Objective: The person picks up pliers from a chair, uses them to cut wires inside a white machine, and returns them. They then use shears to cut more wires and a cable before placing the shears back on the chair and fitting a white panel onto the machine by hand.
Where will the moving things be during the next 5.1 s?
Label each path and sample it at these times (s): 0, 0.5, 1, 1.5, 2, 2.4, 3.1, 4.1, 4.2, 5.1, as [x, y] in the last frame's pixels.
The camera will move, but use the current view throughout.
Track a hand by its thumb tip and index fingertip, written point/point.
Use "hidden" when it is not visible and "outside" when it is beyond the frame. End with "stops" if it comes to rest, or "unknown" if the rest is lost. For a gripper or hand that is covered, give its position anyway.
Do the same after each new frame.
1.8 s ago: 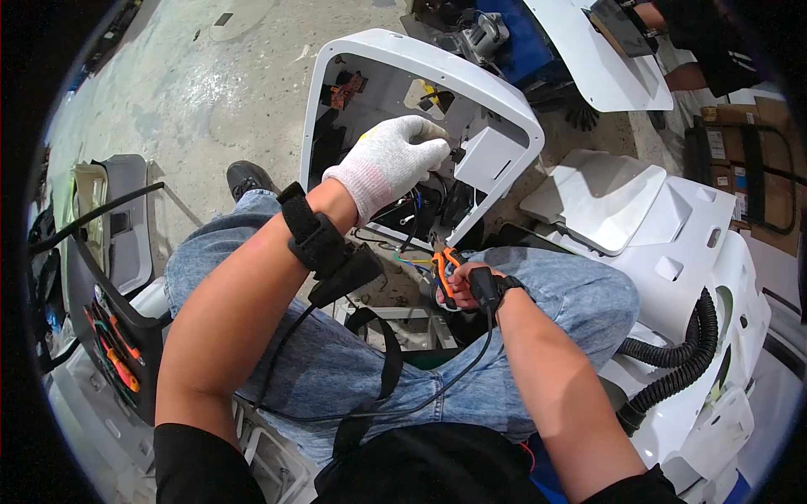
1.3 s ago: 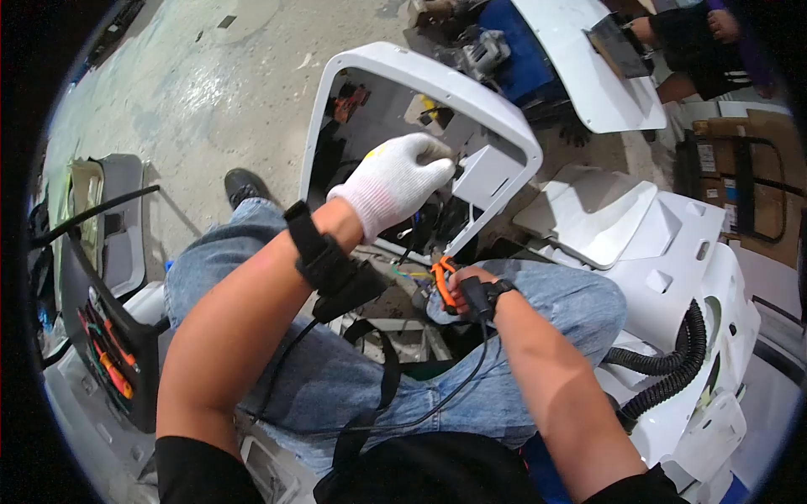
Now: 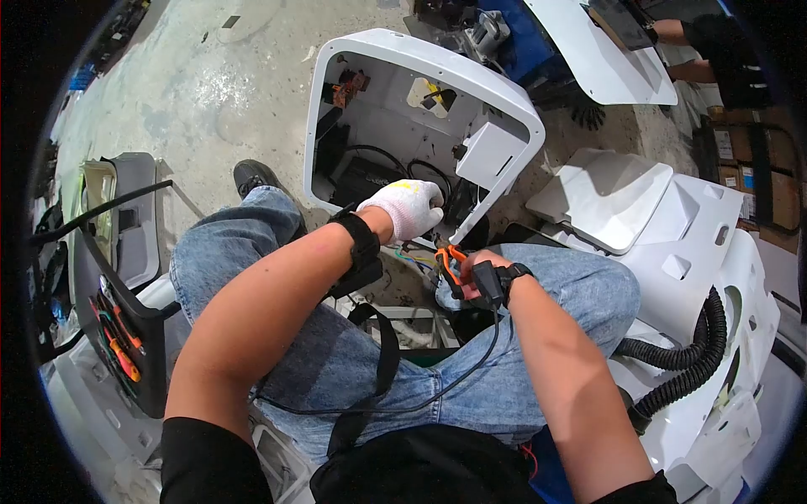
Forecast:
orange-handled pliers: [449, 260] [448, 257] [447, 257] [451, 253] [434, 205] [421, 184] [434, 191] [446, 208] [447, 216] [436, 264]
left hand: [439, 212]/[434, 204] [437, 217]/[432, 209] [436, 222]/[432, 212] [439, 198]/[434, 190] [449, 211]/[420, 229] [436, 179]/[425, 181] [448, 193]/[424, 199] [451, 216]/[434, 201] [449, 222]/[429, 204] [444, 277]/[428, 269]
right hand: [461, 267]/[458, 274] [459, 267]/[458, 274] [457, 266]/[452, 271] [460, 272]/[460, 278] [440, 249]/[439, 234] [435, 226]/[430, 227] [428, 247]/[451, 204] [448, 248]/[439, 245] [443, 260]/[435, 256] [441, 290]/[444, 293]

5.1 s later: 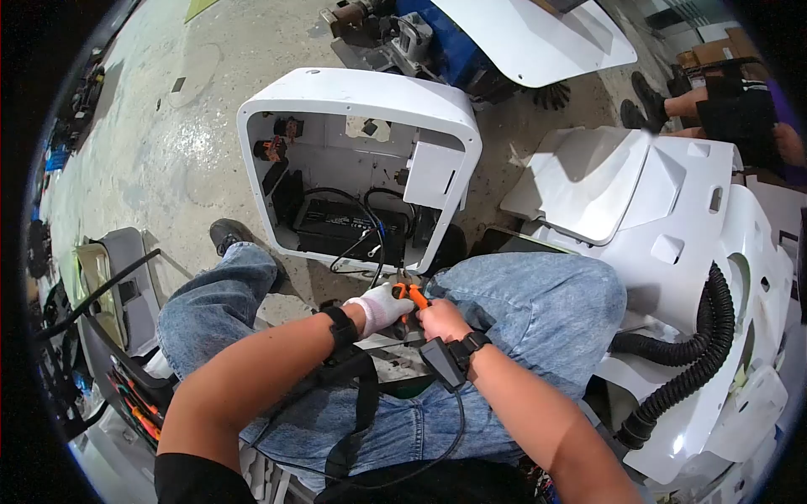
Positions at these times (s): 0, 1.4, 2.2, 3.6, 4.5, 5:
orange-handled pliers: [406, 294] [419, 271] [164, 421] [124, 424] [136, 436] [119, 427]
left hand: [411, 309]/[398, 301] [418, 272]/[413, 291] [157, 429]/[162, 411] [120, 415]/[122, 416] [142, 441]/[137, 448] [127, 434]/[119, 437]
right hand: [418, 317]/[422, 319] [439, 283]/[445, 286] [210, 426]/[196, 389] [246, 384]/[246, 360] [272, 368]/[272, 350] [276, 366]/[277, 349]

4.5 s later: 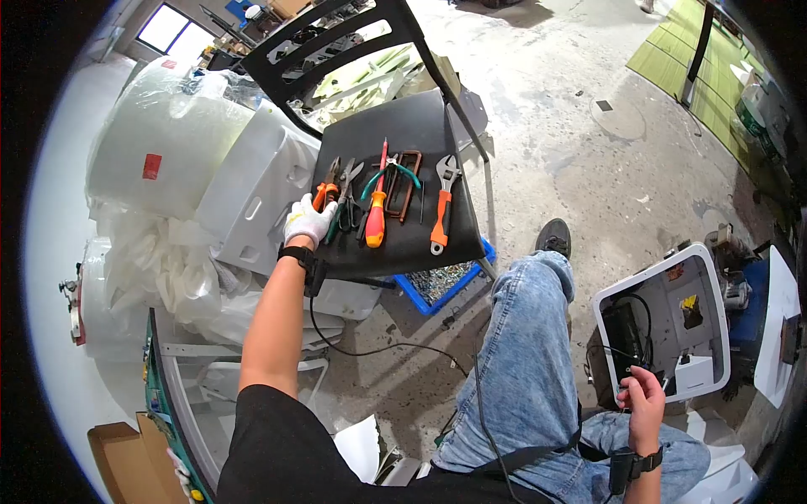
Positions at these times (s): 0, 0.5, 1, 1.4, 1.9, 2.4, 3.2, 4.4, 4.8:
orange-handled pliers: [325, 193] [313, 162] [338, 146] stops
green-handled metal shears: [339, 202] [339, 202] [339, 202] [344, 176] [327, 154] [628, 268] [673, 375] [647, 341] [639, 317]
left hand: [333, 206]/[308, 196] [318, 177]/[299, 162] [345, 168]/[330, 159] [348, 184]/[339, 174] [339, 147]/[330, 137] [654, 243]/[651, 244] [679, 363]/[676, 365] [617, 304]/[619, 287] [601, 303]/[600, 304]
right hand: [634, 378]/[632, 369] [626, 378]/[624, 370] [617, 375]/[614, 368] [621, 391]/[618, 382] [636, 391]/[633, 381] [634, 370]/[624, 354] [680, 411]/[665, 380] [659, 360]/[666, 336] [656, 330]/[657, 307]

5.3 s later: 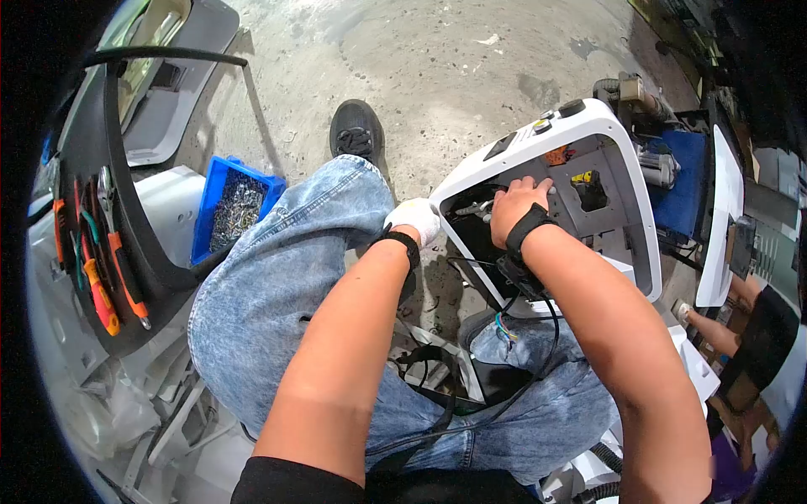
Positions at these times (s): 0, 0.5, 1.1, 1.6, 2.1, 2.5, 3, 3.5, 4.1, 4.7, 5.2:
green-handled metal shears: [480, 209] [481, 209] [482, 208] [484, 207] [500, 216] [504, 217] [491, 212] [487, 208] [488, 208] [491, 205] [534, 242]
left hand: [434, 218]/[433, 215] [429, 219]/[427, 216] [423, 220]/[424, 218] [443, 219]/[445, 216] [495, 224]/[495, 201] [492, 223]/[487, 215] [430, 174]/[423, 187] [431, 179]/[426, 187] [429, 179]/[426, 186] [425, 173]/[422, 183] [489, 178]/[459, 199]
right hand: [505, 214]/[513, 198] [509, 212]/[515, 200] [507, 208]/[514, 198] [512, 208]/[518, 201] [517, 219]/[523, 207] [523, 224]/[532, 209] [520, 224]/[527, 211] [514, 209]/[521, 197] [514, 203]/[520, 197] [516, 197]/[522, 192] [531, 287]/[539, 266]

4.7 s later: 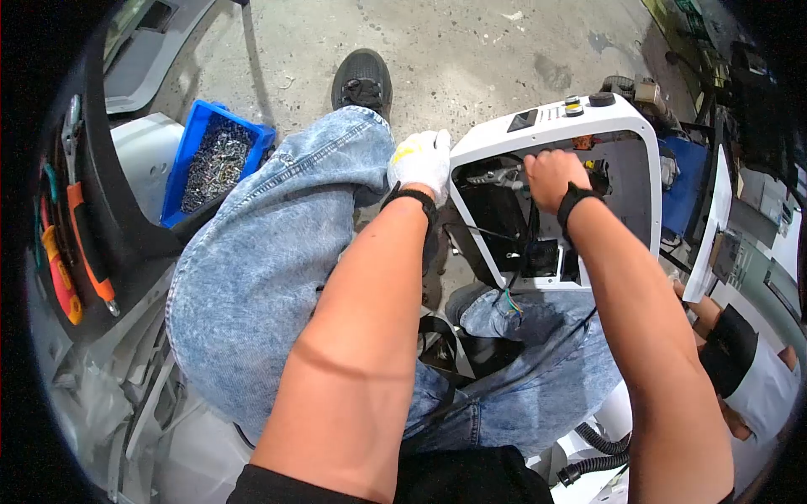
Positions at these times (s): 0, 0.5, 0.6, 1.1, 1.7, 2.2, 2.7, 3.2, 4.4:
green-handled metal shears: [507, 178] [552, 221] [555, 216] [598, 181] [619, 143] [619, 195] [610, 176] [645, 218] [592, 280]
white machine housing: [556, 195] [570, 196] [575, 205] stops
black power cable with yellow, green and blue leads: [525, 252] [525, 252] [525, 247] [527, 227] [571, 228] [661, 477] [567, 496] hidden hidden
left hand: [446, 135]/[437, 145] [524, 151]/[484, 167] [572, 183]/[526, 202] [618, 181]/[588, 183] [642, 137]/[619, 139] [646, 182]/[629, 182] [635, 169]/[624, 167] [654, 222]/[642, 219] [610, 296]/[596, 289]
right hand: [535, 173]/[540, 170] [546, 265]/[551, 245] [539, 263]/[545, 231] [548, 226]/[545, 213] [577, 247]/[578, 253] [682, 485]/[679, 475] outside/[571, 500] [570, 494]/[576, 484] [544, 307]/[580, 283]

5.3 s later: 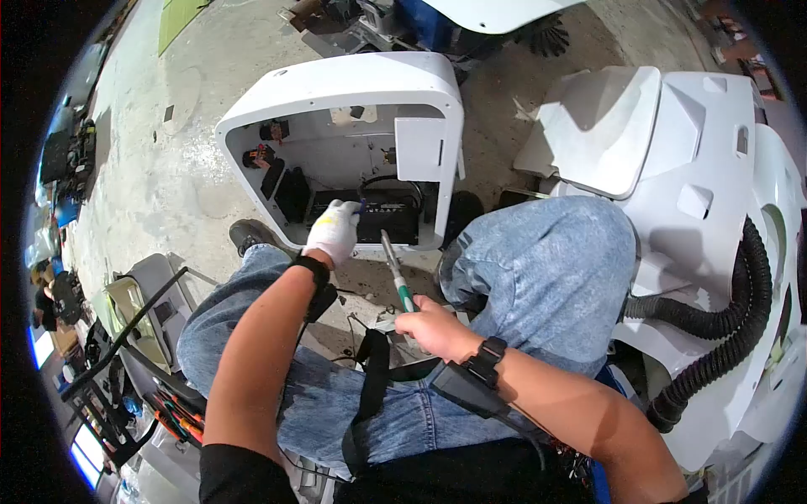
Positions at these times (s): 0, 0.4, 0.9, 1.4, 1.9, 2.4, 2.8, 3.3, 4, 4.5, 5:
green-handled metal shears: [398, 277] [397, 298] [388, 284] [396, 273] [404, 270] [428, 257] [389, 266] [369, 258] [388, 250] [388, 246] [351, 220]
black cable with blue and brown leads: [391, 202] [378, 197] [368, 218] [340, 271] [321, 230] [344, 214] [348, 244] [343, 205] [348, 177] [348, 177] hidden
left hand: [355, 217]/[357, 208] [348, 247]/[343, 240] [353, 280]/[353, 273] [316, 310]/[312, 314] [294, 265]/[294, 256] [330, 269]/[334, 260] [343, 311]/[343, 305] [329, 268]/[334, 251] [274, 141]/[287, 158] [260, 143]/[271, 148] [277, 150]/[298, 164]
right hand: [398, 324]/[408, 319] [397, 349]/[399, 348] [389, 326]/[396, 320] [397, 310]/[399, 299] [403, 313]/[401, 293] [428, 290]/[427, 286] [395, 298]/[395, 291] [374, 294]/[378, 284] [386, 289]/[387, 279] [389, 280]/[388, 269] [356, 262]/[365, 236]

